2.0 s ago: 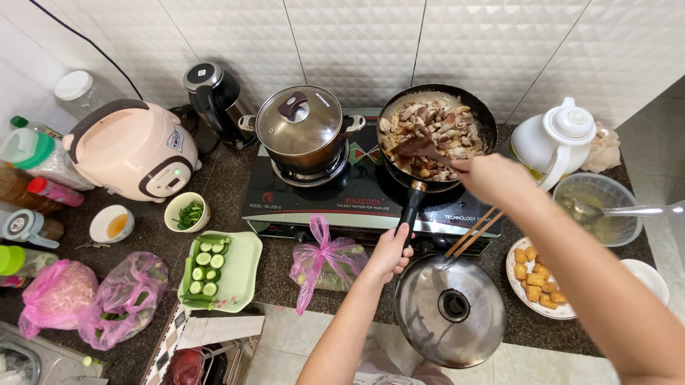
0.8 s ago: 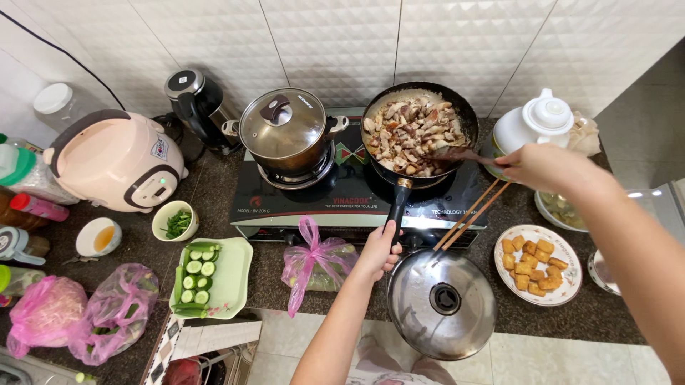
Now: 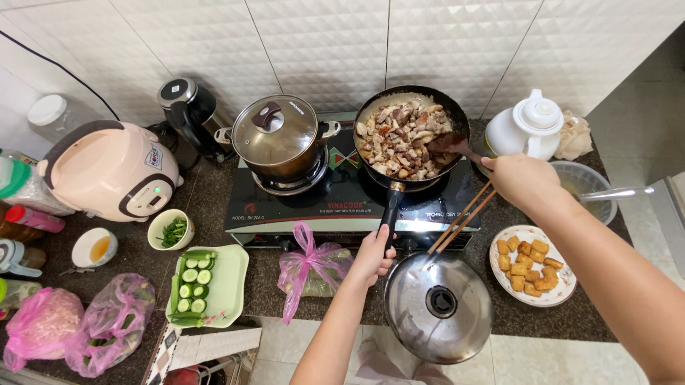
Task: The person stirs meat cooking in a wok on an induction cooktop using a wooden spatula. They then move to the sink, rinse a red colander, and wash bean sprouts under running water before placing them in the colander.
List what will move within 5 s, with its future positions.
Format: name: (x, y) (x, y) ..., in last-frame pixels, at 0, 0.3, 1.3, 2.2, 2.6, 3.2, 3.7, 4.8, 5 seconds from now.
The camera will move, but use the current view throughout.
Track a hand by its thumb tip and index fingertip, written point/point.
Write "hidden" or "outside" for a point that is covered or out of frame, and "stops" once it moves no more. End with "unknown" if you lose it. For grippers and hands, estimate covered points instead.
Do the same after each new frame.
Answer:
wooden spatula: (469, 152) (464, 158) (479, 205) (467, 232) stops
steel pan lid with black knob: (439, 305) (439, 305) (439, 305) (441, 312) (445, 314) (456, 342) (525, 384) (414, 151) (416, 151)
left hand: (385, 227)/(394, 239) (368, 237)/(388, 245) (415, 250)/(408, 252) (405, 256)/(405, 259) (395, 263)/(393, 260) (406, 252)/(396, 255) (403, 253)/(395, 258) (256, 360)/(265, 360) (252, 365)/(260, 363)
right hand: (491, 169)/(498, 170) (486, 181)/(482, 167) (456, 255)/(464, 250) (451, 325)/(461, 304) (442, 326)/(453, 300) (452, 351)/(462, 328) outside/(541, 367) (410, 140)/(423, 124) (410, 140)/(423, 124)

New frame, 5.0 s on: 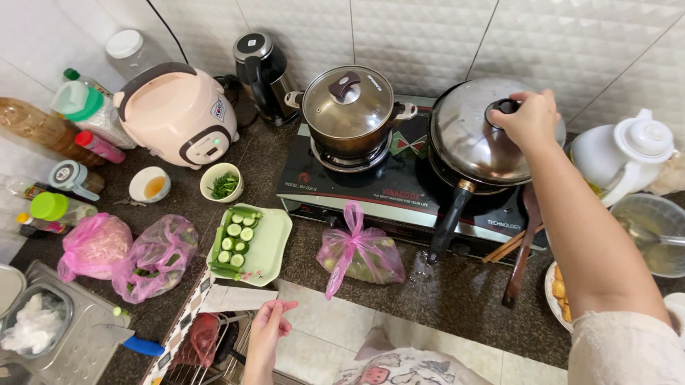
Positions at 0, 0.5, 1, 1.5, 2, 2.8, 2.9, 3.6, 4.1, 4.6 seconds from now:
steel pan lid with black knob: (497, 128) (506, 124) (486, 145) stops
pink plastic bag of cucumbers: (156, 258) (156, 258) (156, 258) (156, 258) (156, 258) (149, 268) (127, 269) (119, 281) (155, 262) (161, 267)
left hand: (279, 304)/(286, 304) (274, 307)/(283, 307) (269, 339)/(276, 339) outside (100, 363)/(103, 360) (96, 304)/(96, 299) (53, 301)/(48, 294) (51, 268)/(42, 246) (108, 254)/(120, 257) (122, 254)/(134, 252)
right hand: (494, 114)/(514, 99) (501, 111)/(523, 98) (429, 197)/(429, 179) (232, 319)/(225, 302) (143, 322)/(144, 308) (133, 244)/(130, 237) (122, 232)/(113, 224) (104, 265)/(106, 265) (129, 228)/(118, 238) (119, 252)/(122, 249)

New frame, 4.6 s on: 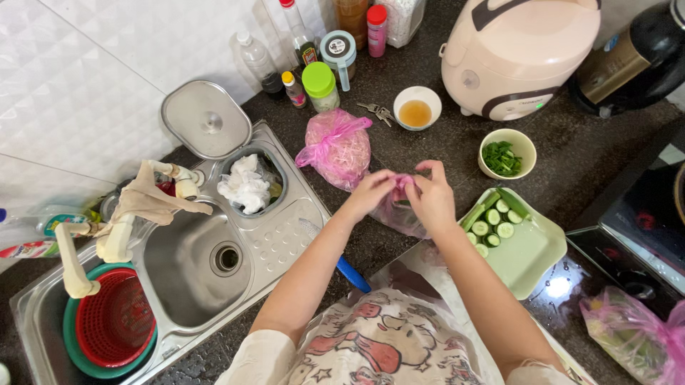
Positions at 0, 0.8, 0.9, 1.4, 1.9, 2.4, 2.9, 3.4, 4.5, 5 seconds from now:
pink plastic bag of cucumbers: (402, 209) (395, 205) (396, 206) (494, 241) outside hidden hidden hidden hidden hidden
blue-handled knife: (345, 266) (345, 266) (345, 266) (345, 266) (345, 266) (345, 266) (345, 266) (341, 253) (364, 216) (348, 203)
left hand: (395, 183)/(402, 185) (356, 148)/(357, 150) (372, 146)/(374, 146) (526, 231)/(542, 221) (459, 206)/(466, 206) (335, 213)/(339, 206) (336, 224)/(334, 219) (340, 227)/(340, 222) (295, 181)/(297, 173) (334, 131)/(337, 127)
right hand: (407, 185)/(409, 183) (418, 242)/(418, 236) (410, 243)/(416, 229) (545, 262)/(533, 262) outside outside (376, 269)/(370, 254) (358, 276)/(345, 265) (379, 221)/(377, 211) (389, 202)/(387, 189)

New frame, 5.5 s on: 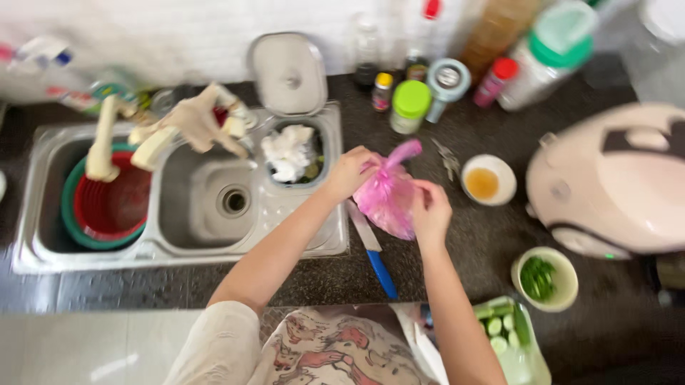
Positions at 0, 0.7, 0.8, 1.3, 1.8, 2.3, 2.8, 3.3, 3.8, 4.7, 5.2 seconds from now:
red plastic colander: (111, 197) (111, 197) (111, 197) (104, 187) (93, 180) (207, 181) (170, 174) (199, 191) (220, 192) (199, 191) (164, 180)
left hand: (377, 171)/(376, 164) (146, 226)/(142, 217) (152, 227)/(147, 212) (131, 219)/(126, 213) (36, 201)/(51, 198) (200, 176)/(217, 182) (157, 128)/(183, 132) (173, 177)/(183, 179) (187, 179)/(193, 186) (142, 187)/(162, 187) (100, 191)/(125, 186)
right hand: (417, 190)/(416, 183) (239, 225)/(237, 223) (233, 225)/(232, 222) (227, 226)/(231, 224) (236, 224)/(241, 222) (206, 205)/(229, 179) (177, 195)/(199, 171) (175, 164)/(185, 148) (226, 187)/(251, 178) (162, 155)/(162, 148) (162, 171)/(164, 170)

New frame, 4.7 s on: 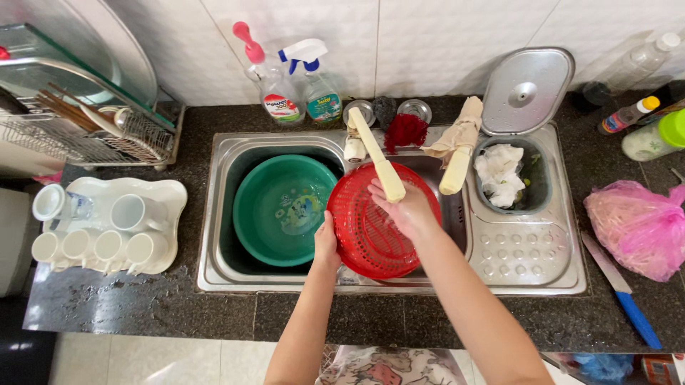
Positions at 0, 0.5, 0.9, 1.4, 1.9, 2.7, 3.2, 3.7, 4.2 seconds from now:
red plastic colander: (383, 220) (351, 206) (399, 211) (403, 205) (371, 226) (384, 215) (415, 219) (362, 240) (421, 229)
left hand: (325, 213)/(341, 213) (292, 217)/(310, 211) (383, 189)/(384, 185) (359, 188)/(367, 185) (315, 206)/(328, 205) (347, 191)/(356, 189) (416, 208)/(428, 208) (260, 223)/(280, 218) (293, 218)/(313, 215)
right hand: (388, 184)/(381, 175) (396, 204)/(389, 201) (424, 209)/(416, 205) (481, 267)/(471, 262) (455, 254)/(448, 247) (402, 200)/(402, 195) (451, 240)/(463, 221) (414, 253)/(412, 238) (470, 256)/(469, 241)

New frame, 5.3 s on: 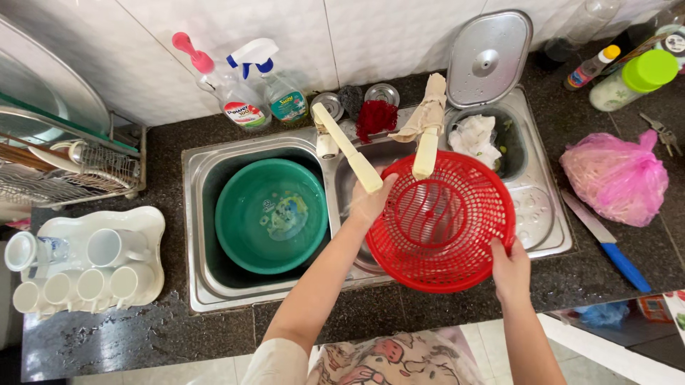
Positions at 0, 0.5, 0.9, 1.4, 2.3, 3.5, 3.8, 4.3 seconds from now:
red plastic colander: (440, 221) (389, 217) (440, 217) (431, 218) (384, 236) (526, 227) (538, 228) (538, 228)
left hand: (392, 179)/(386, 177) (310, 161)/(325, 162) (333, 151)/(316, 151) (325, 183)/(333, 181) (262, 252)/(271, 244) (399, 245)/(401, 241) (525, 207)/(528, 200) (666, 157)/(665, 154)
right hand: (495, 241)/(491, 234) (433, 250)/(435, 233) (468, 267)/(492, 246) (463, 264)/(481, 239) (441, 255)/(438, 226) (571, 268)/(563, 265) (656, 236)/(673, 227) outside

